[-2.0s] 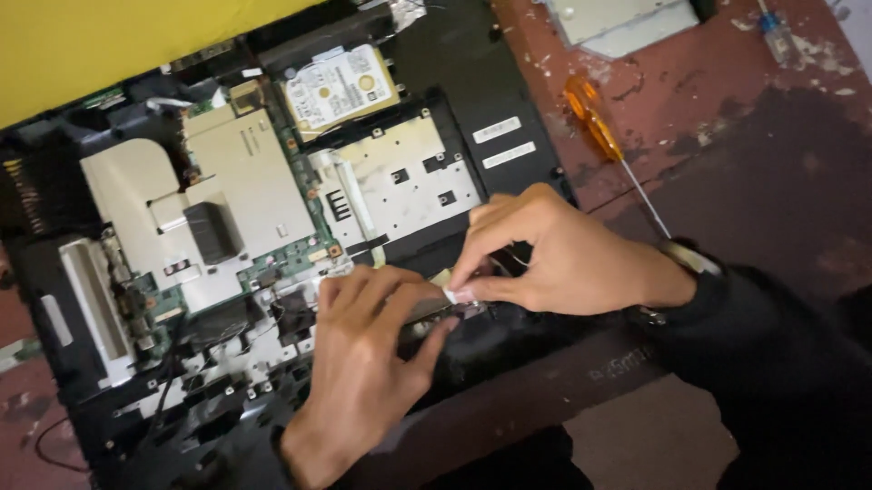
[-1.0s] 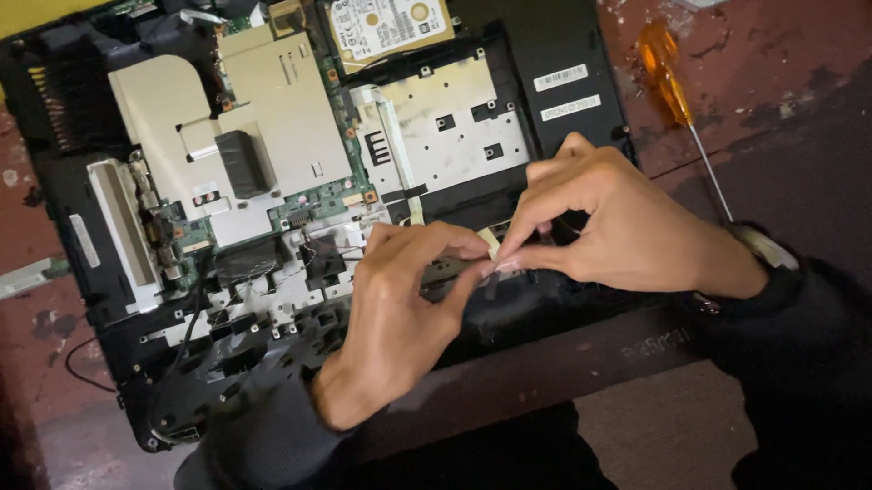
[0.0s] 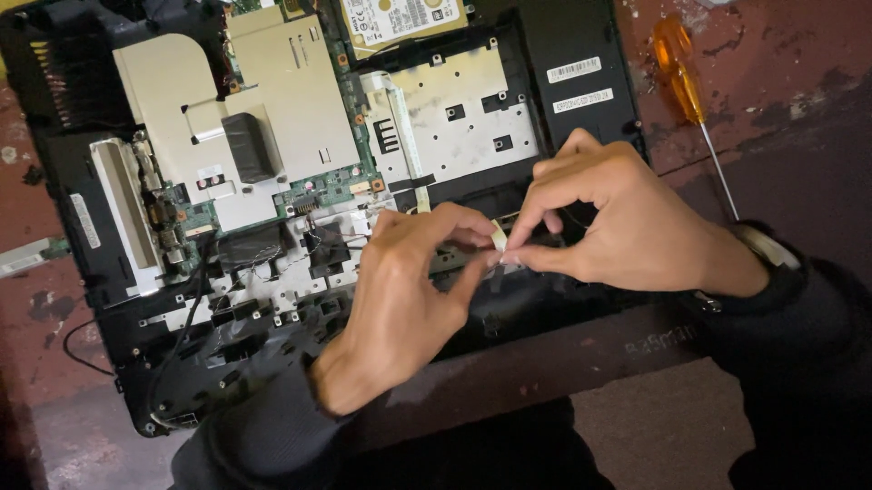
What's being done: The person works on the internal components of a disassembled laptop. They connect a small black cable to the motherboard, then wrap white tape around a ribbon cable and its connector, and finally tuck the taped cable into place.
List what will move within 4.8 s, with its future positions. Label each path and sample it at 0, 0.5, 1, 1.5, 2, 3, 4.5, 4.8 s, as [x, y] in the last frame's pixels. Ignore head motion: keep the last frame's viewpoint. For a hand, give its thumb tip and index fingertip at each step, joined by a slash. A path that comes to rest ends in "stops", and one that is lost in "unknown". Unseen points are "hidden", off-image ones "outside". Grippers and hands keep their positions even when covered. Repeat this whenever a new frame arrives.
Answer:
short white ribbon cable: [499, 238] [494, 246] [496, 242] [495, 242] [494, 242] [497, 241] [482, 231] [490, 236]
left hand: [495, 261]/[491, 232] [492, 275]/[495, 234] [498, 271]/[498, 227] [490, 264]/[493, 215] [488, 261]/[502, 221] [490, 274]/[499, 209] [471, 256]/[489, 203] [469, 242]/[494, 222]
right hand: [504, 262]/[513, 256] [502, 267]/[509, 258] [499, 262]/[507, 261] [504, 273]/[507, 263] [499, 263]/[516, 269] [502, 249]/[526, 274] [490, 245]/[500, 258] [512, 244]/[508, 231]

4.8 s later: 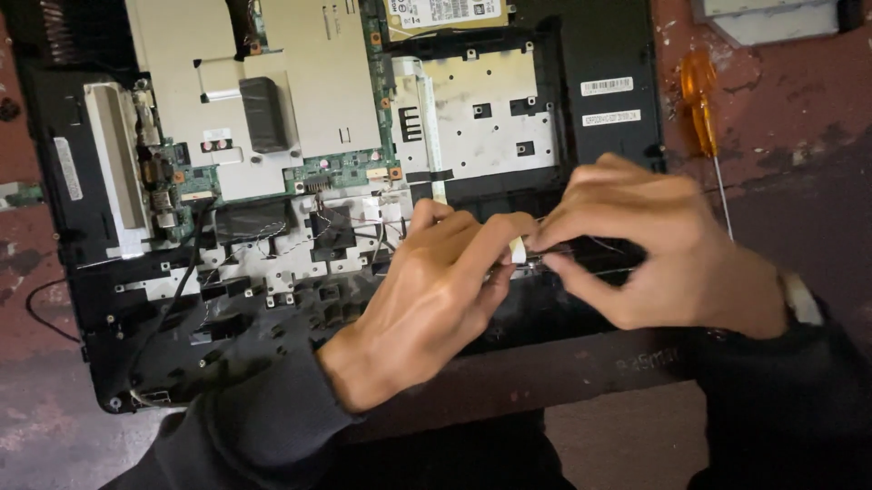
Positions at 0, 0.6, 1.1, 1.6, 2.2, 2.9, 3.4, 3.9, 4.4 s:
left hand: [492, 252]/[526, 236] [505, 258]/[526, 241] [507, 267]/[531, 246] [512, 277]/[533, 248] [509, 272]/[526, 246] [508, 275]/[526, 253] [509, 284]/[532, 223] [493, 271]/[525, 212] [500, 283]/[507, 191]
right hand: [538, 260]/[539, 247] [517, 280]/[539, 285] [522, 268]/[541, 284] [537, 269]/[542, 290] [519, 280]/[548, 294] [532, 266]/[539, 285] [537, 257]/[551, 275] [625, 259]/[645, 249] [606, 289]/[609, 272]

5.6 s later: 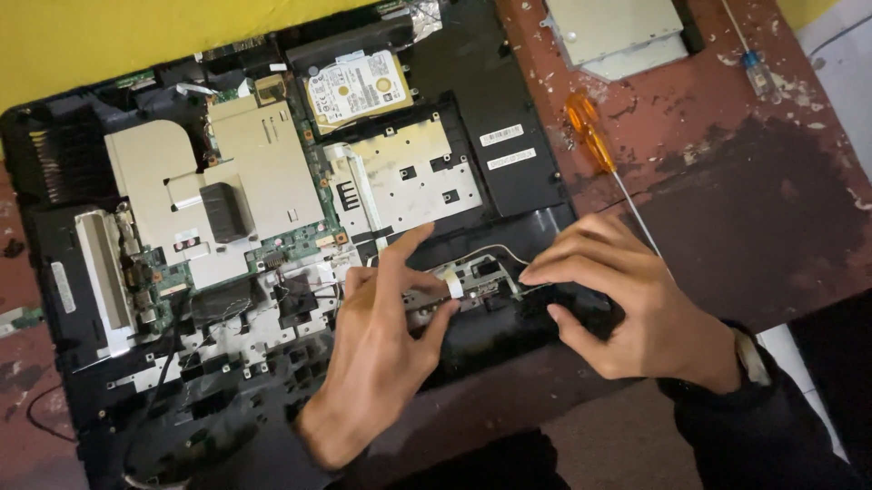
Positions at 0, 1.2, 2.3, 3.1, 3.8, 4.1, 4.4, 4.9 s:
narrow green button circuit board: [426, 312] [480, 294] [481, 293] [435, 312] [447, 311] [445, 305] [410, 320] [430, 321]
left hand: [452, 309]/[427, 230] [479, 315]/[488, 269] [479, 342]/[507, 290] [362, 345]/[375, 304] [397, 347]/[393, 312] [390, 327]/[389, 310] [373, 311]/[380, 302] [344, 309]/[370, 281]
right hand: [544, 306]/[525, 284] [548, 307]/[545, 294] [547, 302]/[543, 292] [501, 288]/[481, 265] [498, 277]/[476, 263] [519, 288]/[506, 280] [450, 342]/[431, 311] [453, 309]/[433, 303]

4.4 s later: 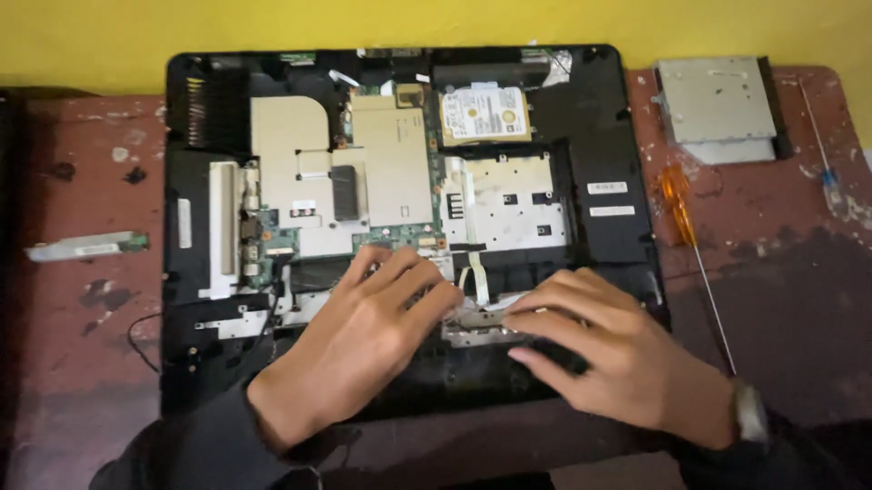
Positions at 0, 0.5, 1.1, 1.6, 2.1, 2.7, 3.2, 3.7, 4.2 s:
narrow green button circuit board: [477, 329] [489, 335] [496, 349] [495, 345] [500, 345] [498, 347] [500, 351] [496, 348] [497, 338]
thin black connector cable: [448, 320] [435, 321] [445, 336] [450, 336] [444, 331] [464, 327] [465, 331] [466, 323] hidden
left hand: [445, 311]/[455, 305] [413, 304]/[449, 283] [421, 338]/[450, 328] [430, 335]/[452, 321] [413, 324]/[448, 319] [420, 344]/[466, 327] [426, 350]/[464, 327] [451, 347]/[456, 349] [445, 343]/[472, 338]
right hand: [510, 360]/[502, 325] [513, 329]/[498, 318] [499, 383]/[480, 366] [496, 372]/[483, 360] [503, 380]/[487, 372] [493, 373]/[484, 359] [498, 393]/[469, 369] [512, 391]/[464, 374] [504, 391]/[470, 361]

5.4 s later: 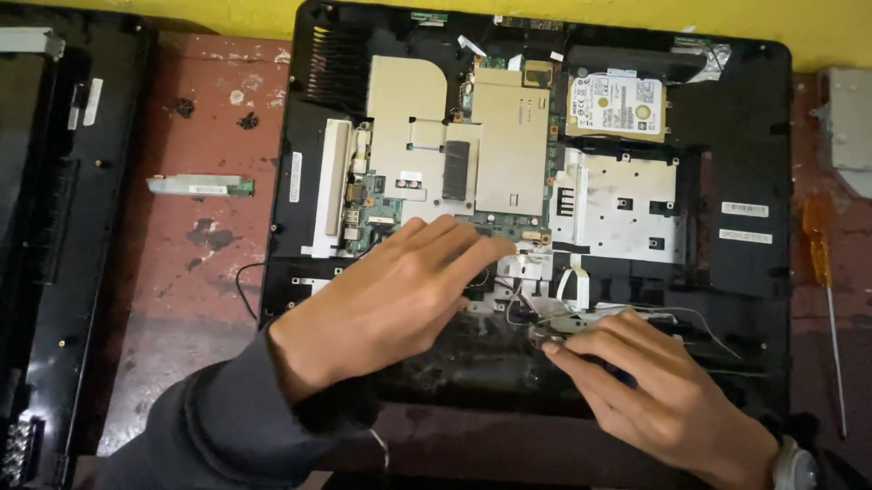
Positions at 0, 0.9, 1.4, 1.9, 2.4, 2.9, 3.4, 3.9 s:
narrow green button circuit board: [559, 336] [560, 329] [548, 326] [545, 323] [553, 329] [549, 328] [553, 321] [573, 322]
left hand: [450, 276]/[509, 246] [470, 293]/[506, 292] [455, 278]/[503, 285] [473, 267]/[503, 283] [482, 296]/[494, 308] [485, 293]/[496, 305] [498, 329]/[489, 304] [503, 329]/[487, 296]
right hand: [560, 374]/[549, 348] [548, 352]/[542, 337] [538, 352]/[535, 342] [538, 347]/[545, 341] [532, 361]/[525, 344] [542, 362]/[517, 341] [545, 346]/[526, 333] [551, 326]/[534, 309]

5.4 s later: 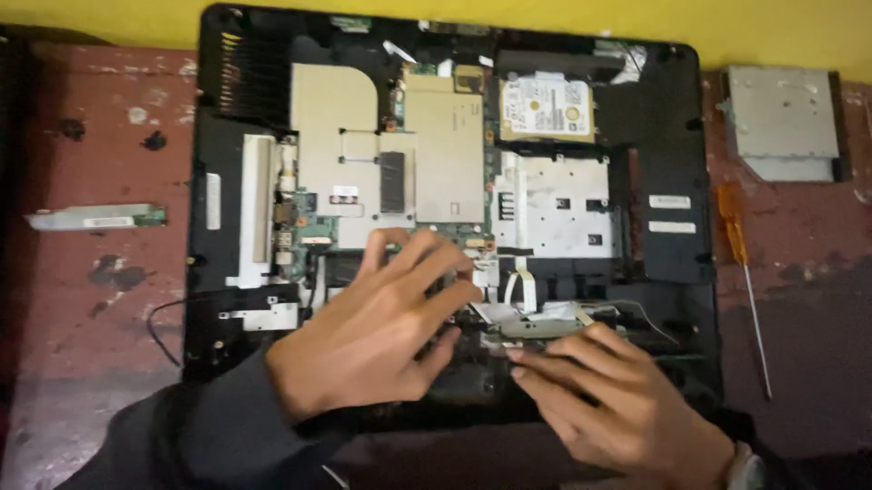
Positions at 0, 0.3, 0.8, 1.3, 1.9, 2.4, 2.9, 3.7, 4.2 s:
narrow green button circuit board: [540, 342] [551, 330] [536, 326] [533, 326] [537, 329] [542, 330] [537, 331] [529, 325] [534, 319]
left hand: [455, 330]/[473, 303] [484, 446]/[509, 387] [485, 450]/[491, 373] [482, 443]/[497, 373] [493, 450]/[505, 383] [496, 448]/[505, 387] [492, 452]/[500, 385] [535, 460]/[544, 389] [503, 441]/[508, 369]
right hand: [526, 407]/[510, 370] [617, 380]/[613, 374] [636, 365]/[634, 362] [596, 356]/[592, 344] [596, 333]/[605, 329] [611, 323]/[607, 328] [607, 322]/[592, 325] [595, 338]/[593, 318] [583, 343]/[587, 330]

